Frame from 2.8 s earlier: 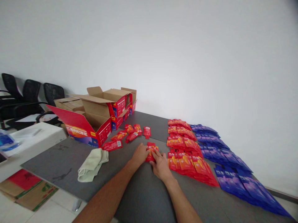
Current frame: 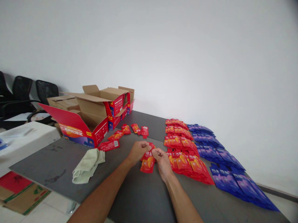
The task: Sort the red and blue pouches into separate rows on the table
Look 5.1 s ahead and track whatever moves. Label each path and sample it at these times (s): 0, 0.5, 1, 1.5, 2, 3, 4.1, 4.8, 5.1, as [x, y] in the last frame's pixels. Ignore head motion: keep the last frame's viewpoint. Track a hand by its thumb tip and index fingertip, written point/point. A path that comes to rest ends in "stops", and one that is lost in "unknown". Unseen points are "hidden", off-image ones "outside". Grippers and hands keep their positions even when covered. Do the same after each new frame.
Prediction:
red pouch: [148, 162] [151, 164] [149, 168] [149, 160] [151, 159] [151, 147] [144, 154] hidden hidden
red pouch: [109, 146] [109, 146] [109, 146] [109, 146] [109, 146] [109, 146] [109, 146] [103, 147] [103, 146]
left hand: [152, 147]/[151, 149] [153, 153]/[152, 154] [153, 155]/[152, 157] [152, 146]/[150, 150] [151, 144]/[150, 150] [153, 146]/[150, 140] unknown
right hand: [154, 151]/[152, 154] [156, 149]/[156, 154] [156, 150]/[154, 153] [156, 149]/[155, 155] [158, 148]/[159, 157] [156, 148]/[156, 143] [146, 163]/[148, 151] [135, 154]/[135, 146] [130, 153]/[130, 147]

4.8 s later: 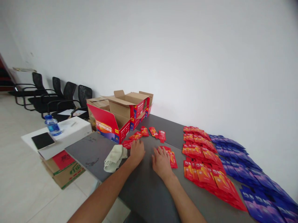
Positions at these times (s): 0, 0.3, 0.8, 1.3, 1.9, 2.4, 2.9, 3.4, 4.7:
red pouch: [128, 144] [128, 144] [148, 144] [172, 145] [178, 152] [179, 156] [170, 151] [164, 150] [159, 151]
left hand: [142, 149]/[143, 143] [140, 147]/[139, 143] [154, 145]/[155, 145] [163, 142]/[163, 141] [170, 156]/[171, 151] [173, 160]/[172, 158] [165, 144]/[163, 149] [157, 141]/[157, 145] [166, 154]/[166, 149]
right hand: [155, 156]/[154, 149] [151, 155]/[150, 149] [165, 155]/[162, 150] [174, 152]/[179, 147] [183, 152]/[183, 154] [183, 152]/[183, 157] [172, 152]/[169, 156] [169, 152]/[166, 154] [163, 163]/[165, 154]

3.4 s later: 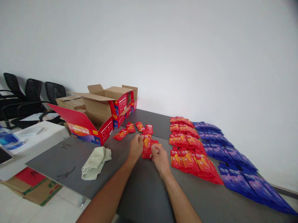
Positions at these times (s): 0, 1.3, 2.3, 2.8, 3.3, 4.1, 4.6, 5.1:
red pouch: [149, 129] [149, 129] [149, 129] [149, 130] [152, 133] [156, 137] [156, 148] [156, 149]
left hand: [142, 136]/[142, 141] [152, 148]/[152, 143] [150, 134]/[150, 130] [148, 134]/[151, 131] [150, 129]/[152, 129] [157, 140]/[154, 142] [156, 149]/[157, 140] unknown
right hand: [154, 146]/[152, 148] [149, 157]/[151, 148] unknown

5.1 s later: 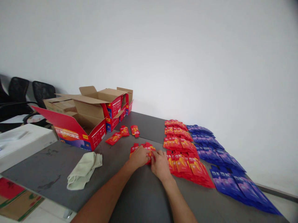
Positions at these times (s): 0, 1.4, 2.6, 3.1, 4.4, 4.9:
red pouch: [135, 131] [136, 131] [150, 144] [146, 146] [146, 153] hidden
right hand: [154, 158]/[152, 154] [154, 154]/[150, 152] [153, 149]/[154, 153] [150, 149]/[149, 157] [144, 160]/[145, 151] [144, 158]/[145, 151]

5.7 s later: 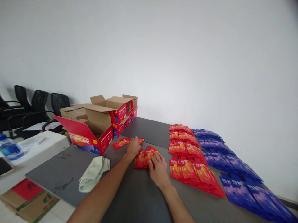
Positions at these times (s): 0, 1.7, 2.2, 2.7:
red pouch: [139, 142] [157, 148] [143, 143] [143, 156]
left hand: [137, 144]/[139, 141] [154, 153]/[153, 146] [142, 142]/[142, 139] unknown
right hand: [152, 161]/[150, 157] [158, 156]/[157, 155] [151, 160]/[150, 149] [150, 168]/[149, 159]

